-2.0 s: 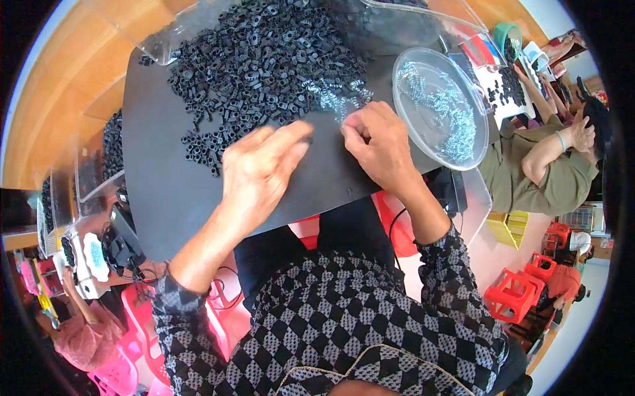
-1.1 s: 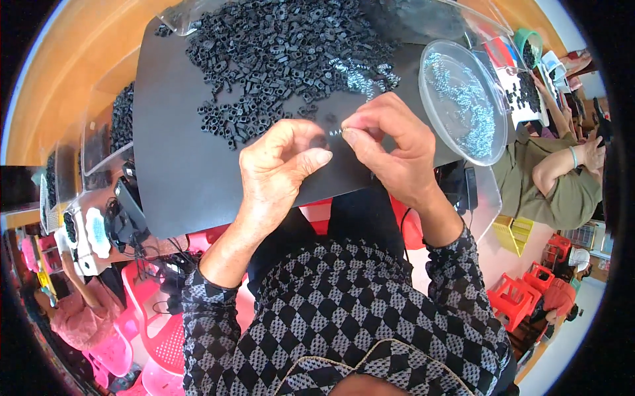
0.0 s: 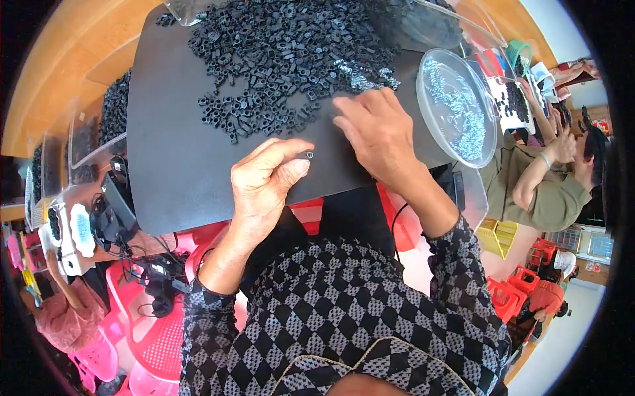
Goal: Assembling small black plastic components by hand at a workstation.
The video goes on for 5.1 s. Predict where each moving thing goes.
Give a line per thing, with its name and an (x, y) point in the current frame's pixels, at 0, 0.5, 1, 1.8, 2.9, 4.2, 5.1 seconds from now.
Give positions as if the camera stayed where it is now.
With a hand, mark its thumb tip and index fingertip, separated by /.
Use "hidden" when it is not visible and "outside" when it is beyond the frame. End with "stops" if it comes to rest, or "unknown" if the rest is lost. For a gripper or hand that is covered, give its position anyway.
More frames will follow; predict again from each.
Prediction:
black plastic cord-lock plunger: hidden (336, 127) (323, 141) (320, 150) hidden (318, 146) (318, 148)
right hand: (347, 119)/(343, 102) (342, 131)/(336, 121) (334, 139)/(327, 126) (325, 152)/(327, 141) unknown

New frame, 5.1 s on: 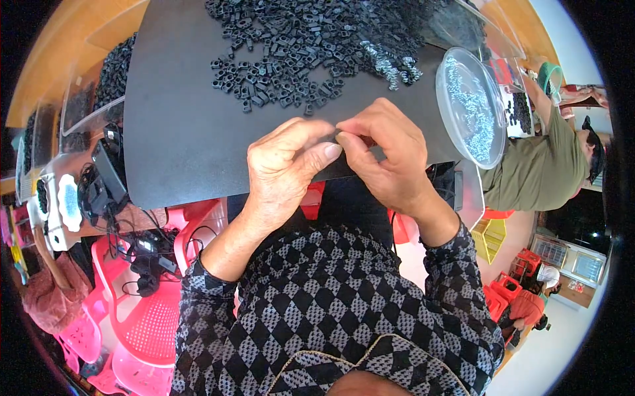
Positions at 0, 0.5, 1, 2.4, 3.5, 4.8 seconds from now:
left hand: (337, 149)/(331, 133) (336, 151)/(331, 132) (335, 150)/(330, 135) (336, 154)/(329, 144) (329, 142)/(328, 135) (324, 142)/(326, 136)
right hand: (344, 137)/(351, 131) (347, 136)/(353, 132) (347, 138)/(353, 133) (337, 167)/(343, 139) (333, 147)/(335, 114) (319, 155)/(332, 122)

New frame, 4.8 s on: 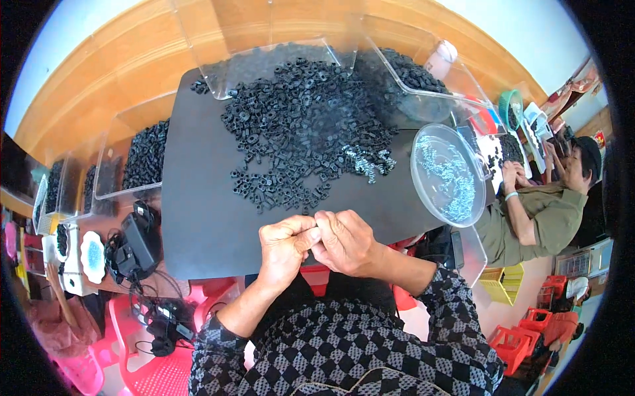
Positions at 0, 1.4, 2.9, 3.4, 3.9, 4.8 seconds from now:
left hand: (319, 230)/(321, 226) (326, 233)/(323, 221) (328, 234)/(324, 221) (329, 240)/(323, 227) (329, 240)/(323, 226) (329, 235)/(324, 223)
right hand: (317, 241)/(322, 216) (337, 222)/(336, 216) (336, 227)/(338, 220) (338, 228)/(337, 223) (337, 227)/(336, 222) (338, 223)/(336, 218)

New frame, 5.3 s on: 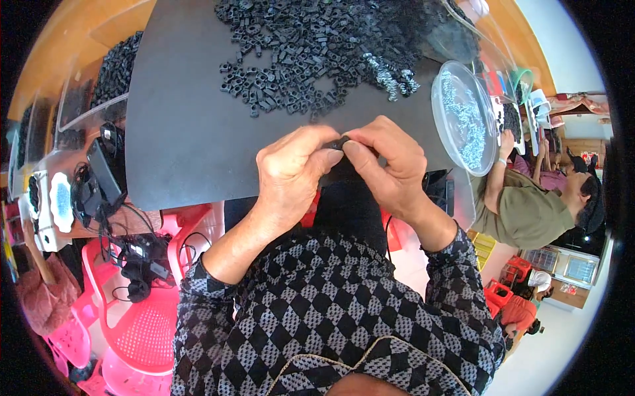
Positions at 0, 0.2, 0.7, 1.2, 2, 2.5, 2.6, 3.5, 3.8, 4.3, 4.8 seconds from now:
black plastic cord-lock housing: (332, 145) (332, 145) (333, 149) (334, 148) (334, 136) (332, 147) (331, 150) (325, 173) (323, 165) (327, 148) (331, 143)
small metal spring: hidden hidden hidden hidden hidden hidden hidden hidden (328, 162) (331, 147) (336, 142)
black plastic cord-lock plunger: (343, 141) (342, 141) (343, 147) hidden hidden hidden hidden (339, 164) (347, 156) (345, 143) (348, 141)
left hand: (333, 159)/(332, 138) (331, 151)/(333, 135) (336, 158)/(335, 142) (337, 156)/(333, 142) (335, 141)/(334, 136) (331, 142)/(334, 140) (327, 138)/(331, 141) (332, 184)/(330, 164) (326, 181)/(323, 151) (325, 160)/(326, 143) (333, 152)/(333, 133)
right hand: (350, 146)/(353, 137) (351, 145)/(351, 136) (354, 155)/(353, 140) (352, 162)/(349, 135) (328, 164)/(339, 115) (331, 153)/(332, 121) (330, 151)/(330, 119) (346, 166)/(342, 148) (358, 159)/(349, 145) (353, 147)/(349, 139) (357, 144)/(352, 134)

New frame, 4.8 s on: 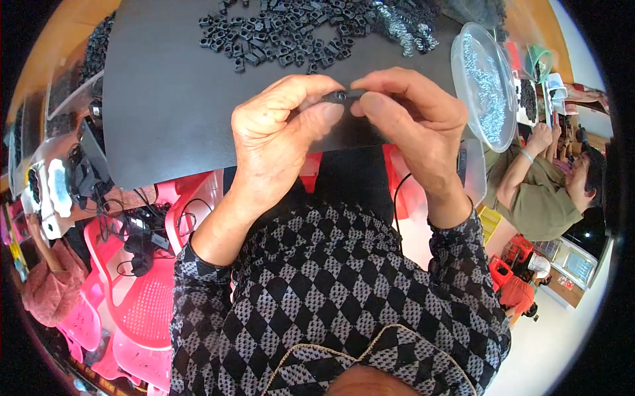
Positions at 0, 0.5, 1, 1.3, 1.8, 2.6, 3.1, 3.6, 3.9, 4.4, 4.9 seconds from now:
black plastic cord-lock housing: (335, 97) (336, 98) (335, 100) (335, 100) (329, 94) (338, 98) (332, 88) (327, 78) (323, 69) (314, 59) (302, 63)
black plastic cord-lock plunger: (355, 95) (350, 94) (346, 96) (346, 96) (340, 87) (348, 94) (343, 84) (339, 72) (333, 59) (324, 52) (313, 57)
left hand: (338, 107)/(338, 86) (338, 109)/(339, 86) (337, 110)/(338, 92) (335, 110)/(337, 91) (330, 105)/(334, 89) (334, 110)/(335, 96) (332, 101)/(331, 86) (333, 87)/(336, 71) (315, 66)/(324, 59) (313, 63)/(322, 53) (307, 68)/(310, 57)
right hand: (367, 98)/(360, 86) (357, 101)/(359, 88) (355, 102)/(356, 91) (353, 103)/(354, 88) (347, 97)/(346, 82) (356, 100)/(358, 91) (354, 91)/(356, 83) (352, 76)/(348, 69) (344, 61)/(338, 58) (335, 51)/(329, 50) (322, 56)/(324, 55)

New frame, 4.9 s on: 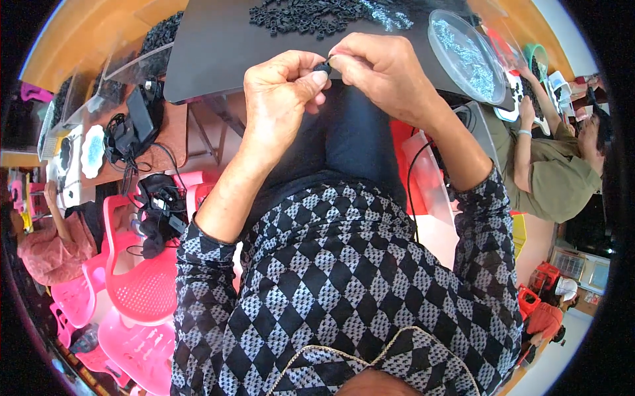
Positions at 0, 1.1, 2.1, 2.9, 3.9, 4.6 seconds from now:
black plastic cord-lock housing: (320, 68) (317, 72) (323, 101) (329, 82) hidden hidden
black plastic cord-lock plunger: (328, 61) (327, 64) (331, 95) hidden hidden hidden
left hand: (324, 72)/(327, 64) (321, 81)/(324, 69) (324, 109)/(326, 93) (320, 82)/(326, 83) (299, 118)/(302, 102) (280, 116)/(281, 98)
right hand: (336, 59)/(338, 61) (335, 70)/(341, 66) (342, 107)/(341, 94) (332, 103)/(326, 61) (416, 40)/(419, 6) (394, 63)/(386, 51)

